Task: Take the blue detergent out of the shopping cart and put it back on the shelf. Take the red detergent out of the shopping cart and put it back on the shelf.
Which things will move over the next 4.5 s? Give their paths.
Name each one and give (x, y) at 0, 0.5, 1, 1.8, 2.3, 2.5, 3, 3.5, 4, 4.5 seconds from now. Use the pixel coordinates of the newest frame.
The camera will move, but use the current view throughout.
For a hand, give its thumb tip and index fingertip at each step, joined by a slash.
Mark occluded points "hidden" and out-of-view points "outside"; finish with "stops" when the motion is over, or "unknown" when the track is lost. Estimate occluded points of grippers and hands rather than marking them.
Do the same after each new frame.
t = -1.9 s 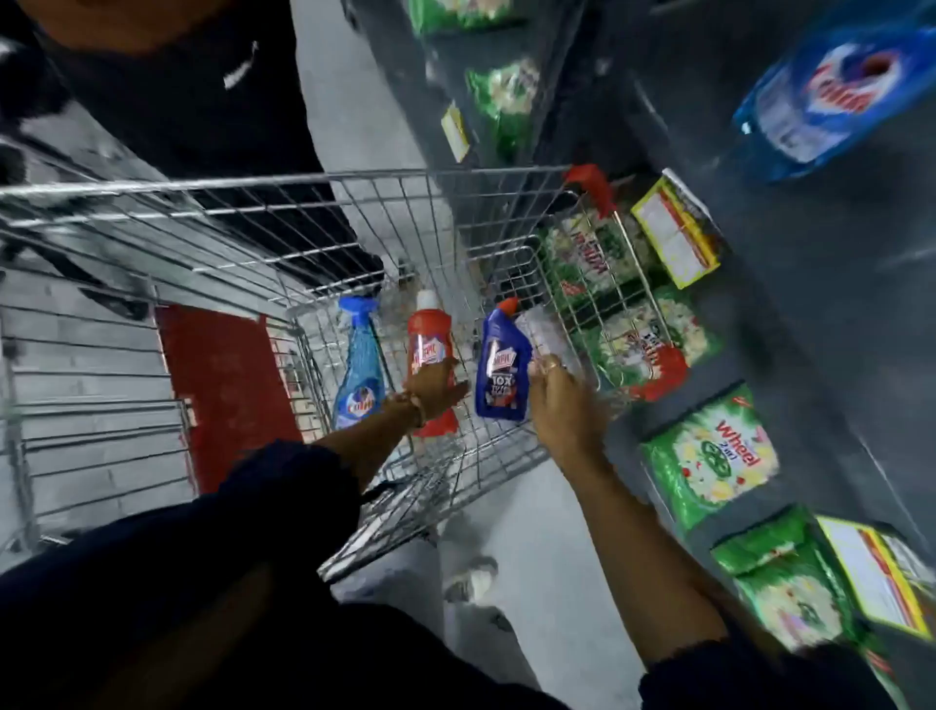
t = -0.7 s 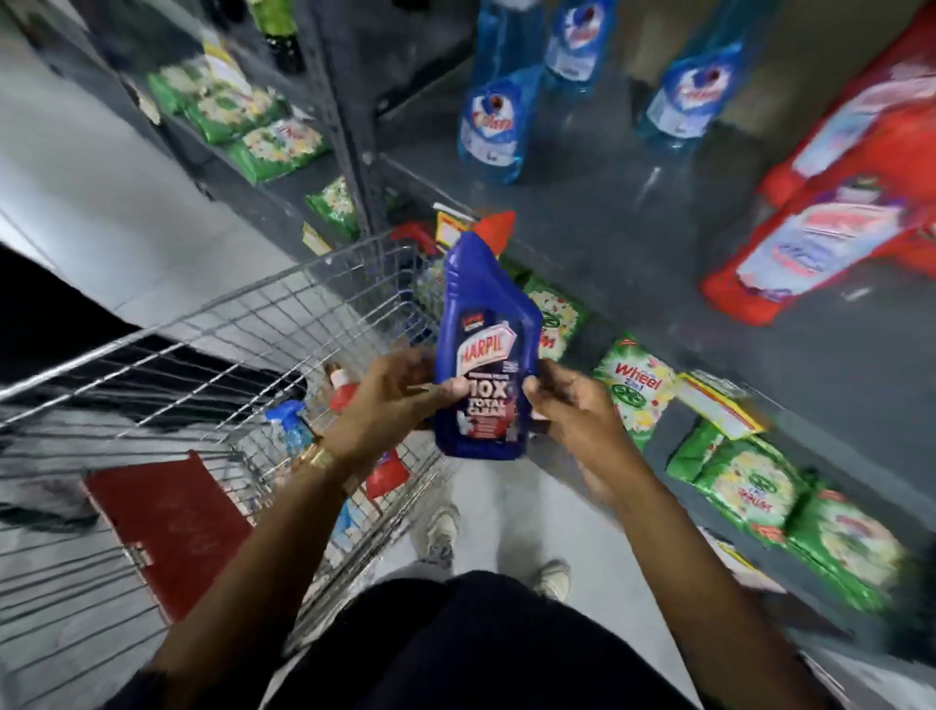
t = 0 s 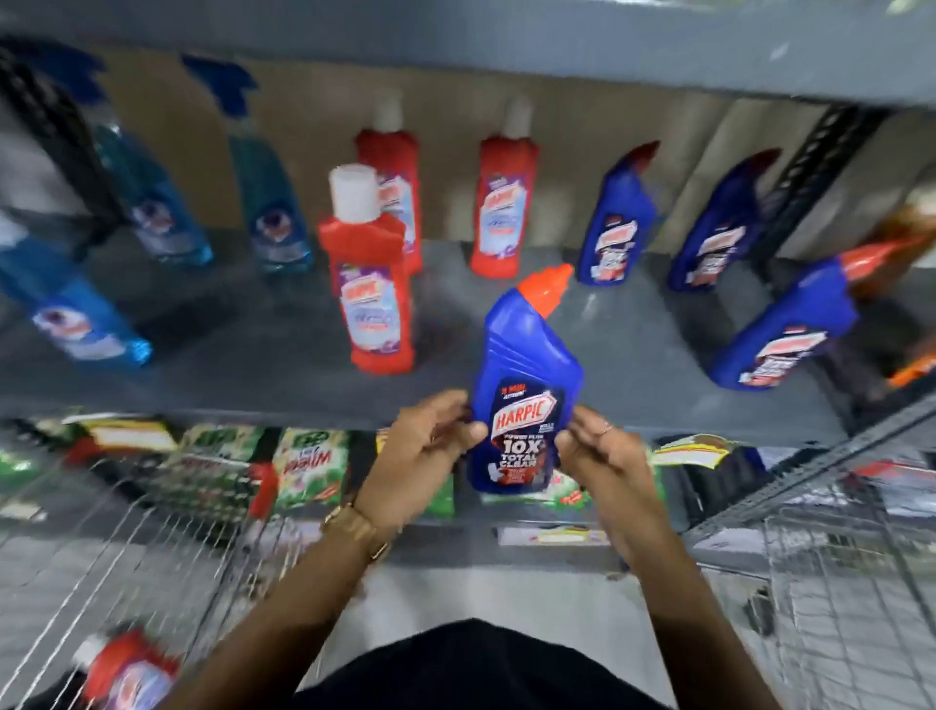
blue Harpic toilet cleaner bottle: (524, 392) (630, 328) (647, 330) stops
red Harpic bathroom cleaner bottle: (129, 678) (129, 678) (129, 678) (129, 678) (143, 685) (143, 683) outside (287, 491) (510, 345) (521, 288)
left hand: (487, 427)/(493, 412) (622, 349)/(623, 332) (591, 357)/(583, 338) outside (164, 693)/outside (167, 688)/(156, 707) (18, 660)/(16, 640) (270, 545)/(280, 519) (478, 396)/(478, 367) (498, 323)/(498, 301)
right hand: (554, 438)/(542, 408) (675, 358)/(677, 328) (683, 380)/(683, 373) (139, 618)/(152, 624) (159, 597)/(169, 599) (156, 597)/(165, 601) (73, 606)/(53, 617) (332, 510)/(319, 499) (524, 391)/(512, 369) (531, 328)/(531, 310)

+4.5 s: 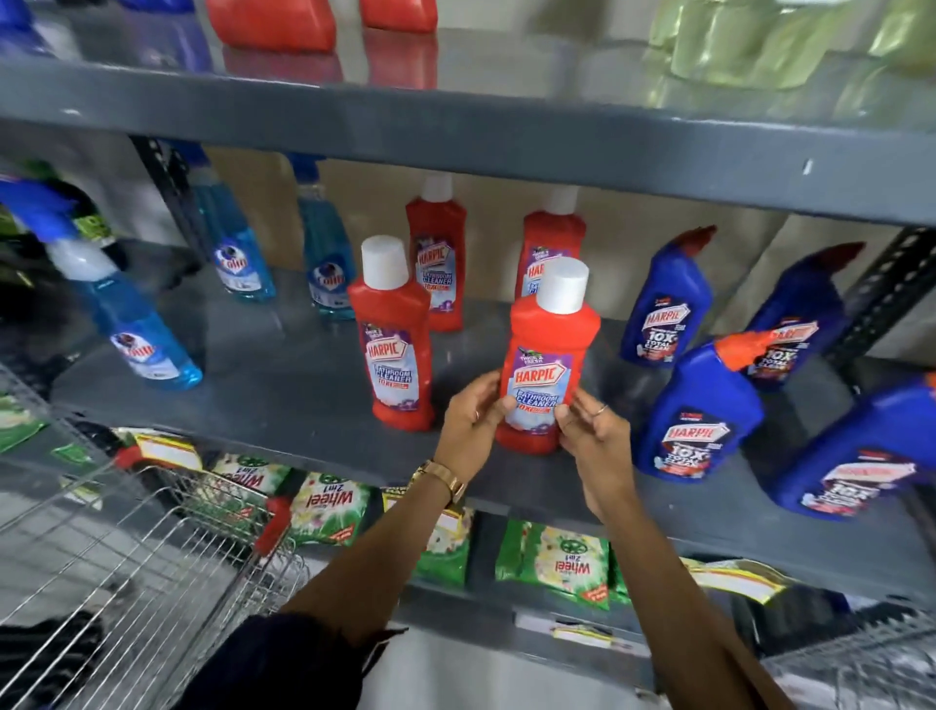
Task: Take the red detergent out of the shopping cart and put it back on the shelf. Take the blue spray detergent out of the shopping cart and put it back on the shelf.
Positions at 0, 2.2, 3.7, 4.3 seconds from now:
red Harpic bathroom cleaner bottle: (543, 366) hidden (522, 367) (522, 367)
blue Colin spray bottle: hidden outside (249, 333) (267, 329)
left hand: (515, 398)/(519, 375) outside (240, 377)/(235, 340) (292, 398)/(218, 354)
right hand: (550, 408)/(555, 388) (59, 709)/(87, 705) (260, 369)/(252, 340) (361, 423)/(368, 423)

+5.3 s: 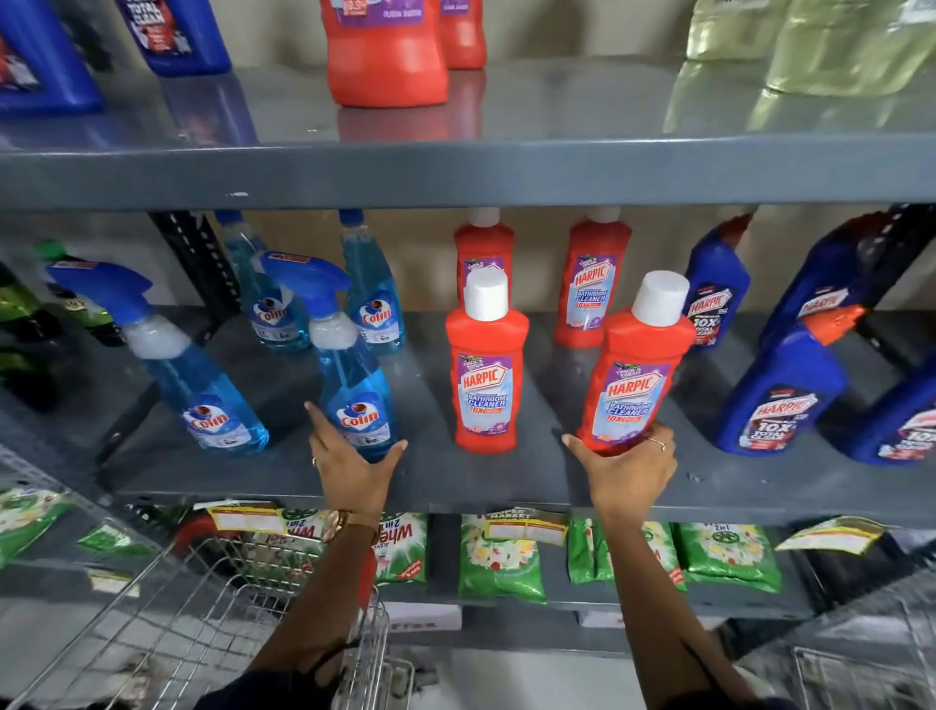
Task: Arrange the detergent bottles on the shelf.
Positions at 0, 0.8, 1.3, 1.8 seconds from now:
blue Harpic toilet cleaner bottle: (782, 391) (783, 387) (779, 391) (804, 410)
left hand: (406, 439)/(311, 402) (528, 433)/(444, 403) (532, 441)/(451, 411) (525, 461)/(434, 406)
right hand: (567, 434)/(638, 426) (710, 421)/(811, 401) (717, 432)/(801, 407) (744, 458)/(874, 443)

